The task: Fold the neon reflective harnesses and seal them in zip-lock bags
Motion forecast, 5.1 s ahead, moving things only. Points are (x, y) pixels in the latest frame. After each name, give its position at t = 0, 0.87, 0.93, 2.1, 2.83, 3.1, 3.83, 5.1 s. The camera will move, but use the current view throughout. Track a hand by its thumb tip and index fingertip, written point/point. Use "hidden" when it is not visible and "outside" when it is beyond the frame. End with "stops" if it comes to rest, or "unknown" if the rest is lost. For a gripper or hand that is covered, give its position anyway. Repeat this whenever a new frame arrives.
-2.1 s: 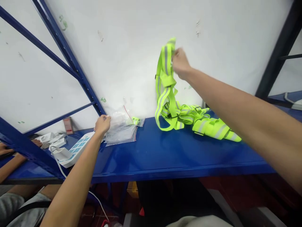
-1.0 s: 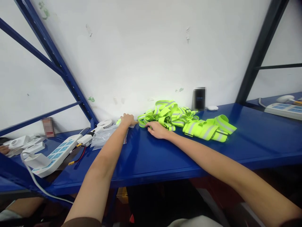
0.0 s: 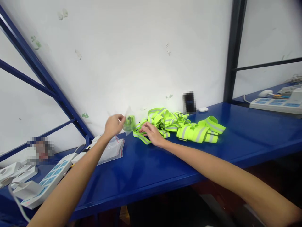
neon reflective harness with black buckle: (129, 124) (143, 135) (141, 138) (146, 143) (133, 70) (138, 92) (151, 151) (152, 153)
clear zip-lock bag: (129, 122) (143, 135) (141, 139) (146, 140) (107, 150) (97, 126) (103, 136) (106, 152)
left hand: (126, 117)/(125, 121) (137, 133)/(138, 137) (135, 132)/(137, 136) (150, 151)/(145, 134) (109, 156)/(109, 146) (100, 138)/(93, 126) (103, 148)/(99, 140) (127, 155)/(125, 147)
right hand: (142, 127)/(142, 130) (150, 131)/(153, 136) (151, 131)/(153, 135) (144, 141)/(144, 140) (154, 40)/(144, 37) unknown

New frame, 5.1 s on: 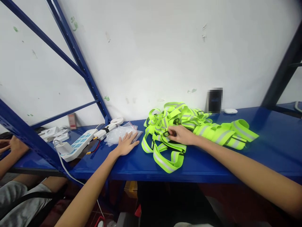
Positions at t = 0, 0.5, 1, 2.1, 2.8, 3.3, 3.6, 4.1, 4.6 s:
neon reflective harness with black buckle: (163, 144) (162, 143) (160, 144) (155, 125) (159, 130) (161, 123) (159, 130) (156, 129) (157, 129)
clear zip-lock bag: (121, 134) (107, 118) (114, 131) (117, 133) stops
left hand: (138, 141)/(137, 133) (121, 113)/(119, 110) (136, 118)/(134, 119) (150, 123)/(151, 122) (158, 129)/(162, 121) (159, 134)/(160, 129) (159, 127)/(157, 122) (154, 122)/(154, 120) (152, 122)/(156, 121)
right hand: (168, 137)/(170, 136) (170, 141)/(170, 139) (167, 141)/(170, 141) (162, 112)/(162, 121) (167, 116)/(163, 120) (174, 109)/(170, 112) (163, 122)/(160, 119) (158, 126)/(160, 117) (157, 128)/(155, 120)

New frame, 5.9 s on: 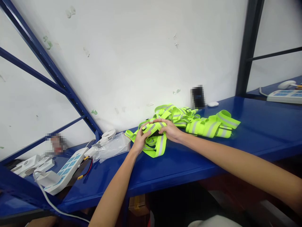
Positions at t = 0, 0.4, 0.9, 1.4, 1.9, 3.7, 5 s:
neon reflective harness with black buckle: (152, 137) (153, 138) (151, 134) (153, 131) (154, 134) (152, 140) (165, 150)
left hand: (152, 133)/(149, 122) (146, 132)/(152, 125) (150, 133)/(143, 118) (152, 133)/(139, 116) (153, 135)/(139, 117) (140, 125)/(150, 122) (125, 151)/(128, 142)
right hand: (161, 132)/(154, 122) (161, 135)/(149, 132) (154, 127)/(151, 117) (157, 132)/(153, 117) (159, 133)/(153, 118) (160, 128)/(152, 121) (167, 140)/(163, 140)

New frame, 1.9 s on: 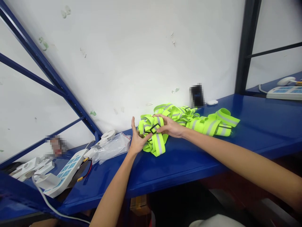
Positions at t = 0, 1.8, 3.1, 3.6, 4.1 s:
neon reflective harness with black buckle: (153, 134) (151, 140) (164, 150) (152, 125) (153, 124)
left hand: (152, 135)/(137, 117) (138, 125)/(149, 122) (123, 152)/(126, 142) (152, 137)/(154, 139) (153, 139)/(148, 132)
right hand: (157, 133)/(151, 118) (159, 128)/(150, 121) (166, 140)/(162, 140) (160, 124)/(156, 118) (159, 119)/(158, 116)

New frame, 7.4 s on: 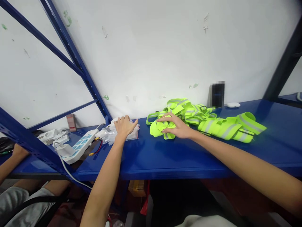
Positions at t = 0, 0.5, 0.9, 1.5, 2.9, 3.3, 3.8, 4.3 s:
neon reflective harness with black buckle: (162, 128) (162, 126) (165, 121) (165, 119) (155, 131) (155, 139) (158, 143) (157, 147)
clear zip-lock bag: (119, 132) (120, 133) (131, 120) (148, 120) (156, 131) (156, 139) (159, 144) (160, 146)
left hand: (136, 121)/(130, 121) (132, 129)/(128, 130) (139, 119)/(140, 121) (150, 119)/(153, 122) (167, 132)/(169, 118) (159, 116)/(158, 106) (164, 125)/(164, 129) (164, 122)/(163, 125)
right hand: (162, 130)/(158, 122) (162, 129)/(166, 124) (167, 117)/(174, 119) (166, 120)/(170, 118) (163, 126)/(167, 130) (163, 126)/(163, 130) (167, 121)/(173, 128) (168, 126)/(168, 129)

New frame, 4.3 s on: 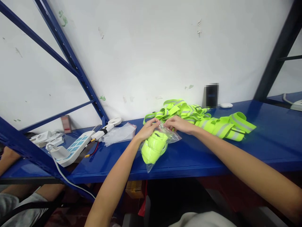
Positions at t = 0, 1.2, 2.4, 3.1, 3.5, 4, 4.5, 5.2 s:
neon reflective harness with black buckle: (154, 146) (156, 147) (156, 148) (156, 148) (160, 150) (165, 142) (171, 141) (171, 140)
clear zip-lock bag: (157, 145) (157, 147) (158, 148) (158, 147) (162, 150) (165, 139) (171, 138) (171, 138)
left hand: (161, 122)/(160, 125) (164, 126)/(161, 129) (165, 127)/(163, 130) (164, 127)/(162, 130) (167, 130)/(164, 132) (169, 119)/(168, 122) (170, 122)/(171, 127) (171, 123)/(172, 126)
right hand: (165, 125)/(165, 129) (163, 128)/(165, 132) (164, 130)/(165, 132) (164, 130)/(169, 133) (172, 137)/(177, 140) (173, 123)/(178, 128) (177, 124)/(176, 125) (180, 123)/(179, 125)

